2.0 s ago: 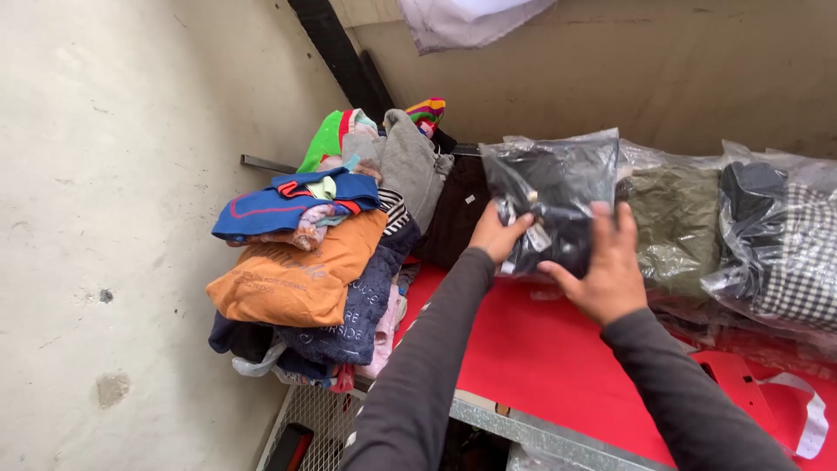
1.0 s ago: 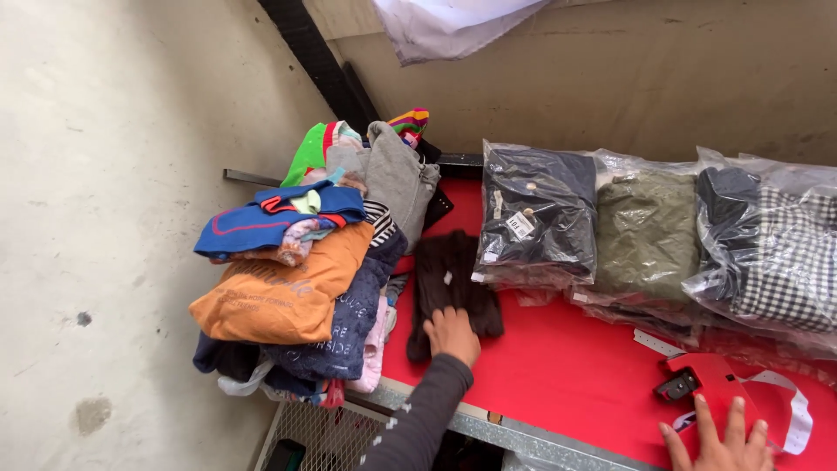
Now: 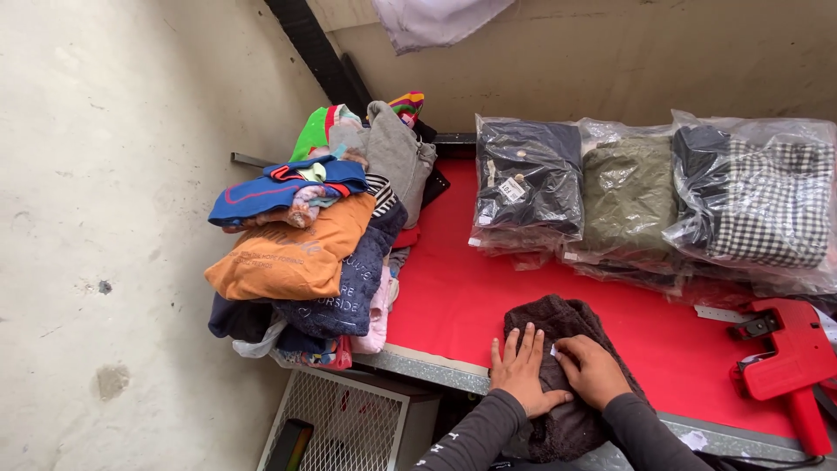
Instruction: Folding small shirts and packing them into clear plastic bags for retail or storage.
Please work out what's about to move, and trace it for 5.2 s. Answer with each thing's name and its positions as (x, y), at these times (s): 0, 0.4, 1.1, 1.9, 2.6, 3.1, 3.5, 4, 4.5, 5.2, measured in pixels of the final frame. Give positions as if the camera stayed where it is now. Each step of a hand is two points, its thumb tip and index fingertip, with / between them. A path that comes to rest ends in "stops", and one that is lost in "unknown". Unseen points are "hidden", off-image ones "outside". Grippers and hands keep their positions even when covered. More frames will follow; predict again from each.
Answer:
dark brown fleece pants: (570, 374) (570, 372) (571, 374) (541, 345) (537, 346) (542, 349) (557, 361) (606, 354) (578, 329) (563, 322)
small white sticker: (555, 351) (553, 349) (557, 348) (683, 381) (691, 438) hidden hidden hidden hidden hidden
left hand: (572, 395)/(539, 330) (567, 394)/(538, 330) (573, 397)/(538, 330) (538, 352)/(491, 309) (527, 327)/(492, 306) (544, 348)/(530, 328) (546, 399)/(538, 313) (492, 292)/(497, 279) (478, 334)/(460, 321) (455, 325)/(437, 303)
right hand: (558, 356)/(555, 350) (553, 356)/(560, 360) (559, 349)/(562, 354) (693, 384)/(689, 394) (684, 444)/(697, 458) (582, 386)/(611, 332) (621, 354)/(617, 348) (659, 330)/(644, 333) (627, 364)/(653, 333) (644, 363)/(666, 343)

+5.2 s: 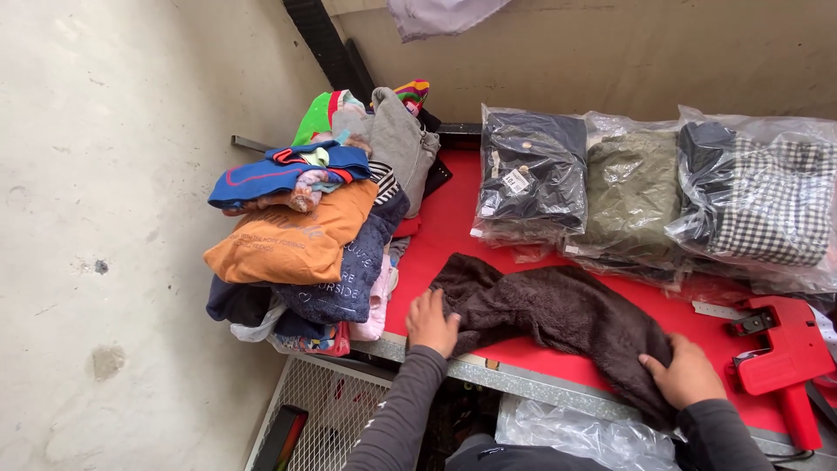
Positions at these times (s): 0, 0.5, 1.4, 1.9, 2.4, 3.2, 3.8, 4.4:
dark brown fleece pants: (565, 314) (612, 362) (576, 297) (565, 316) (563, 306) (558, 325) (557, 328) (562, 334)
left hand: (456, 315)/(439, 292) (467, 320)/(442, 306) (496, 338)/(479, 337) (431, 355)/(439, 354) (462, 369)/(463, 319) (487, 301)/(467, 271) (507, 321)/(487, 290) (489, 303)/(464, 266)
right hand: (642, 357)/(665, 338) (744, 362)/(764, 353) (653, 394)/(662, 367) (699, 349)/(712, 333) (695, 371)/(684, 340) (668, 366)/(666, 354) (691, 365)/(688, 353) (626, 326)/(659, 302)

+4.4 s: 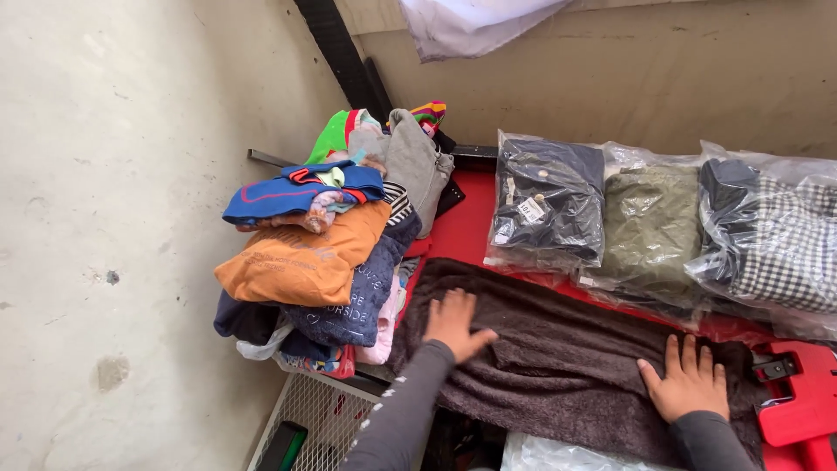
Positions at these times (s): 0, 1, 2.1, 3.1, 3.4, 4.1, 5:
dark brown fleece pants: (573, 366) (568, 358) (590, 342) (589, 373) (587, 368) (558, 370) (572, 361)
left hand: (498, 331)/(473, 292) (467, 318)/(446, 290) (434, 275)/(440, 264) (427, 317)/(412, 296) (412, 286)/(418, 267) (492, 340)/(487, 312) (535, 357)/(525, 320)
right hand: (639, 361)/(674, 336) (664, 391)/(693, 367) (726, 345)/(727, 331) (672, 386)/(670, 358) (679, 387)/(686, 352) (690, 390)/(695, 380) (575, 377)/(596, 340)

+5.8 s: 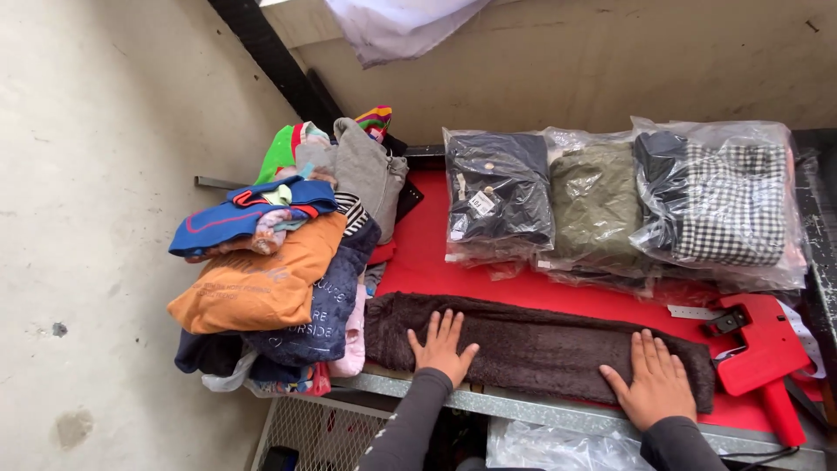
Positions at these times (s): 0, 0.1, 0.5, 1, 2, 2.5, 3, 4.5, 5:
dark brown fleece pants: (539, 349) (531, 347) (528, 348) (527, 348) (521, 356) (521, 356) (527, 357) (566, 359) (562, 367)
left hand: (476, 344)/(460, 313) (469, 342)/(451, 311) (471, 346)/(449, 313) (467, 352)/(424, 318) (444, 350)/(415, 347) (436, 349)/(414, 347) (442, 349)/(430, 339) (541, 365)/(519, 360) (556, 386)/(536, 347)
right hand: (603, 369)/(639, 336) (584, 364)/(613, 334) (628, 373)/(625, 359) (644, 361)/(658, 361) (510, 374)/(518, 340) (506, 379)/(520, 347) (516, 381)/(531, 338) (590, 363)/(586, 330) (580, 347)/(589, 318)

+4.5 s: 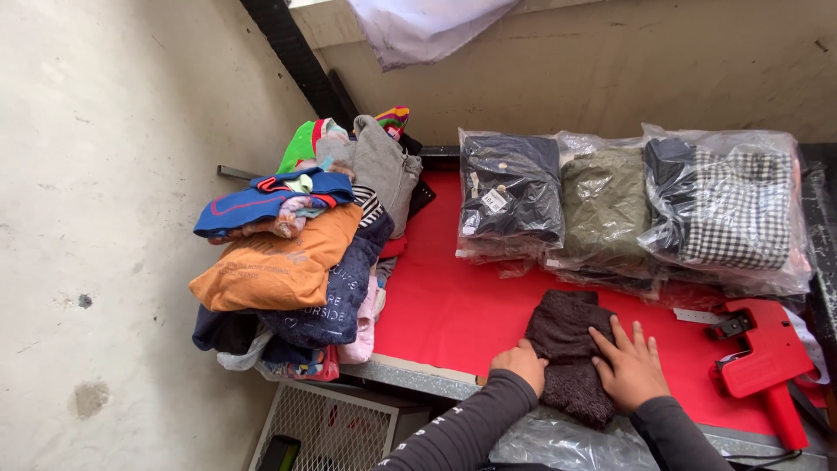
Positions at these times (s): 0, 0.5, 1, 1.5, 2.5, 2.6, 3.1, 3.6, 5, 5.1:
clear plastic bag with label: hidden hidden hidden hidden hidden hidden (562, 408) (574, 365) (566, 337) (566, 336)
left hand: (546, 360)/(525, 355) (560, 379)/(542, 341) (546, 308)/(542, 303) (555, 322)/(544, 305) (569, 436)/(547, 410) (546, 431)/(535, 427) (515, 341)/(513, 335) (518, 380)/(518, 379) (541, 319)/(526, 287) (540, 340)/(519, 305)
right hand: (594, 361)/(592, 329) (586, 343)/(596, 316) (590, 323)/(597, 313) (604, 311)/(618, 309) (614, 379)/(613, 376) (601, 410)/(599, 410) (595, 404)/(607, 406) (641, 327)/(659, 325) (589, 366)/(604, 329) (598, 354)/(623, 323)

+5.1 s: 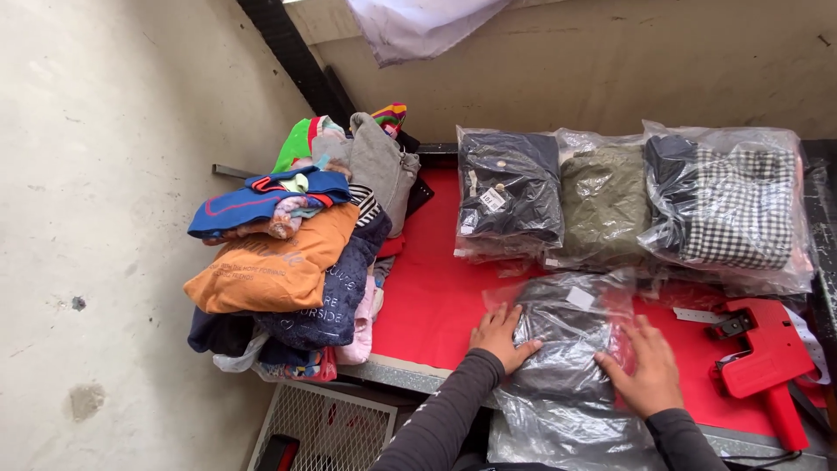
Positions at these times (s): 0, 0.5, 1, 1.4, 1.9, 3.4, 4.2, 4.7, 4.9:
dark brown fleece pants: (562, 340) (562, 340) (562, 340) (562, 340) (562, 340) (568, 335) (623, 342) stops
clear plastic bag with label: (565, 338) (560, 343) (527, 335) (525, 328) (565, 373) (526, 340) (518, 338) (471, 334) (489, 336)
left hand: (539, 341)/(518, 306) (535, 355)/(502, 339) (595, 412)/(552, 391) (539, 394)/(546, 358) (459, 321)/(475, 319) (492, 426)/(509, 395) (510, 393)/(498, 389) (463, 360)/(461, 366) (500, 364)/(504, 363)
right hand: (598, 356)/(623, 324) (600, 338)/(636, 307) (591, 319)/(583, 325) (642, 300)/(597, 308) (609, 342)/(600, 313) (567, 339)/(605, 332) (592, 360)/(613, 331) (591, 368)/(620, 330) (586, 362)/(623, 330)

